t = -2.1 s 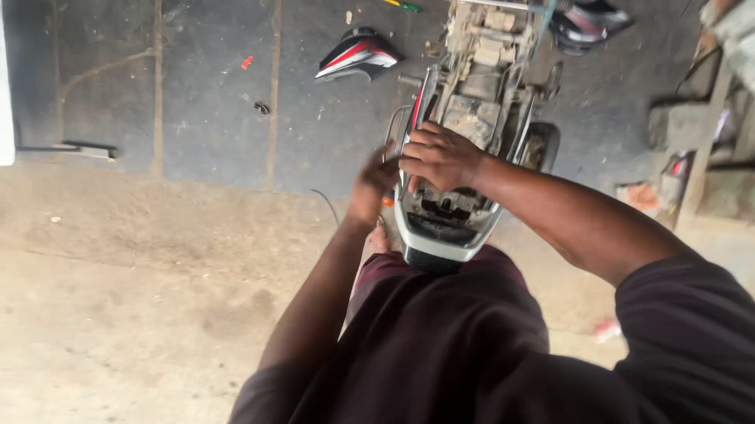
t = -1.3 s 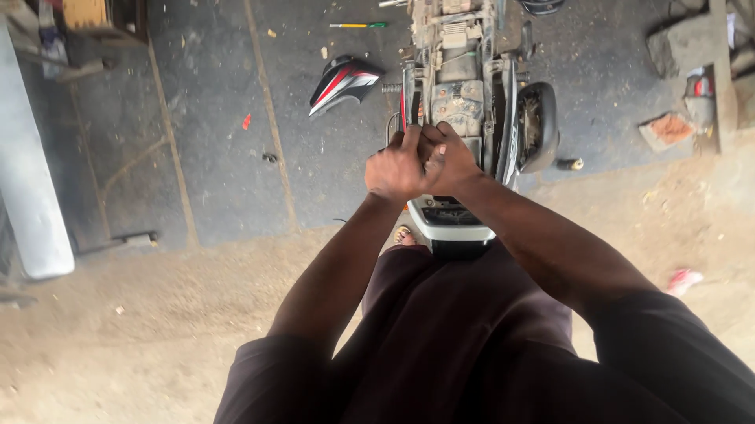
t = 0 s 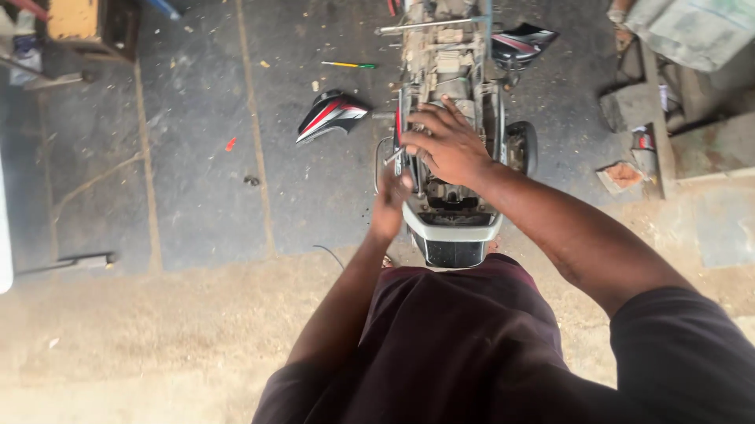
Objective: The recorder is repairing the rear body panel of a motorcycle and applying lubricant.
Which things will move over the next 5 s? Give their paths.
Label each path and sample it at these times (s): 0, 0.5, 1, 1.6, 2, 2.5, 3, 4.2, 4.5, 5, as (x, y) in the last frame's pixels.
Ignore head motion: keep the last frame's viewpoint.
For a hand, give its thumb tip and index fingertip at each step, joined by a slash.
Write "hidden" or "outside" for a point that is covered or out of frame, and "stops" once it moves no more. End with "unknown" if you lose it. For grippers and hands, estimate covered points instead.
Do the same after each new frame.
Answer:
silver T-handle socket wrench: (399, 159) (420, 145) (456, 150) (503, 157) (505, 160) (522, 157) (515, 151) hidden hidden (492, 151)
left hand: (412, 183)/(403, 163) (401, 122)/(408, 117) (399, 115)/(413, 115) (497, 180)/(503, 176) (503, 187)/(506, 185) (512, 127)/(517, 118) (520, 164)/(525, 149) (545, 153)/(531, 84) (519, 141)/(524, 78) (482, 169)/(492, 142)
right hand: (414, 149)/(406, 136) (422, 140)/(416, 117) (423, 143)/(418, 123) (520, 145)/(511, 132) (520, 149)/(506, 140) (532, 147)/(525, 136) (535, 149)/(529, 135) (525, 143)/(515, 123) (519, 138)/(503, 113) (517, 135)/(502, 133)

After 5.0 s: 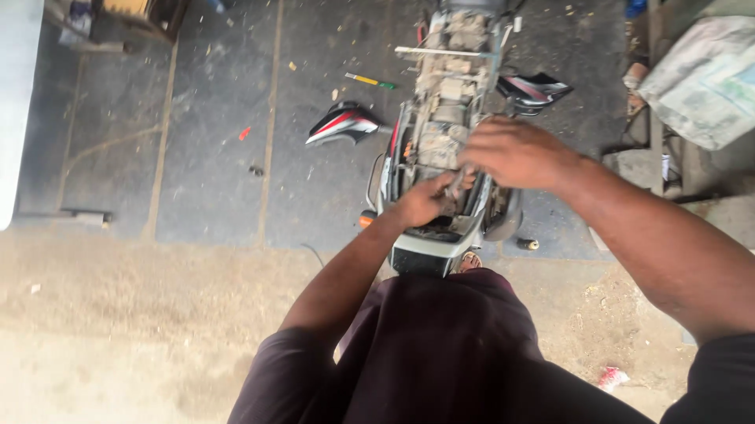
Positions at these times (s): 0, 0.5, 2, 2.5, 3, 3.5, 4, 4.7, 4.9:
silver T-handle socket wrench: (458, 179) (424, 181) (582, 175) (575, 226) (569, 202) stops
T-handle socket wrench with dark blue grip: (448, 53) (448, 53) (448, 53) (448, 53) (434, 66) (581, 192) (556, 157) stops
left hand: (449, 195)/(463, 172) (408, 196)/(414, 193) (370, 225)/(362, 217) (391, 218)/(367, 225) (389, 217)/(369, 222) (391, 217)/(370, 219) (397, 205)/(374, 213) (373, 226)/(368, 232) (327, 255)/(328, 263)
right hand: (478, 167)/(464, 163) (423, 169)/(410, 164) (645, 184)/(640, 183) (609, 212)/(613, 219) (487, 61)/(481, 44) (597, 187)/(596, 187) (614, 155)/(626, 150) (526, 284)/(526, 281) (509, 303)/(509, 301)

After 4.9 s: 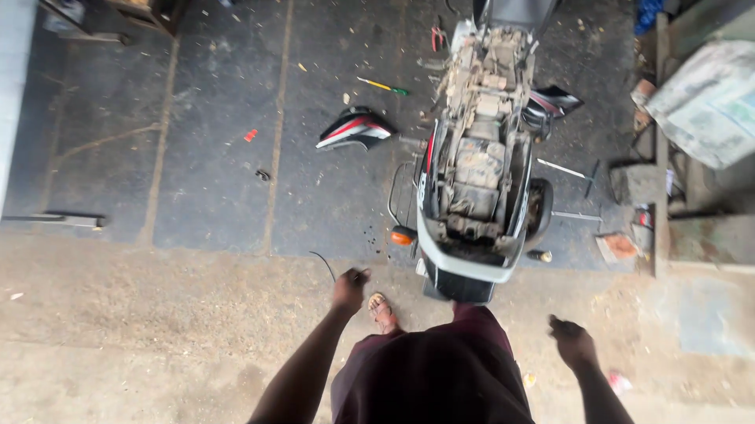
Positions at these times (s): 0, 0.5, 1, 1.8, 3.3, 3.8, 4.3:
left hand: (369, 273)/(368, 280) (326, 298)/(327, 319) (342, 310)/(332, 325) (437, 283)/(425, 282) (404, 280)/(399, 286) (254, 310)/(250, 318) (236, 321)/(237, 327)
right hand: (549, 323)/(547, 321) (537, 391)/(536, 386) outside (548, 357)/(541, 355) (522, 344)/(510, 339) (467, 254)/(474, 253) (453, 240)/(460, 253)

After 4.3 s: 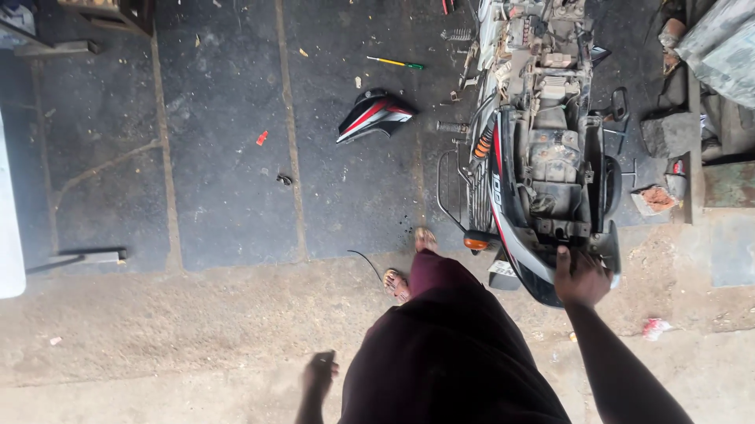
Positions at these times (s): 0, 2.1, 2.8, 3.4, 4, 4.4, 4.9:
yellow screwdriver with green handle: (395, 62) (383, 63) (445, 101) (454, 129) (470, 123) stops
right hand: (563, 248)/(567, 258) (391, 89)/(393, 89) (422, 100)/(424, 100) (439, 126)/(445, 132) (436, 129)/(428, 117) (420, 120)/(415, 115) (418, 118)/(410, 117)

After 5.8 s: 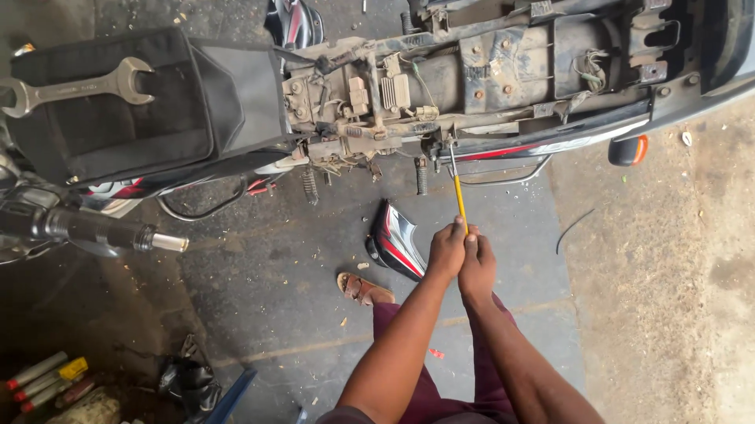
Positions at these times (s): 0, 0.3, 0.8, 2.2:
yellow screwdriver with green handle: (461, 206) (466, 208) (429, 221) (281, 297)
left hand: (462, 221)/(468, 229) (462, 206)/(461, 197) (441, 236)/(441, 234) (386, 416)/(384, 423)
right hand: (472, 239)/(464, 231) (481, 234)/(467, 236) (455, 256)/(448, 256) unknown

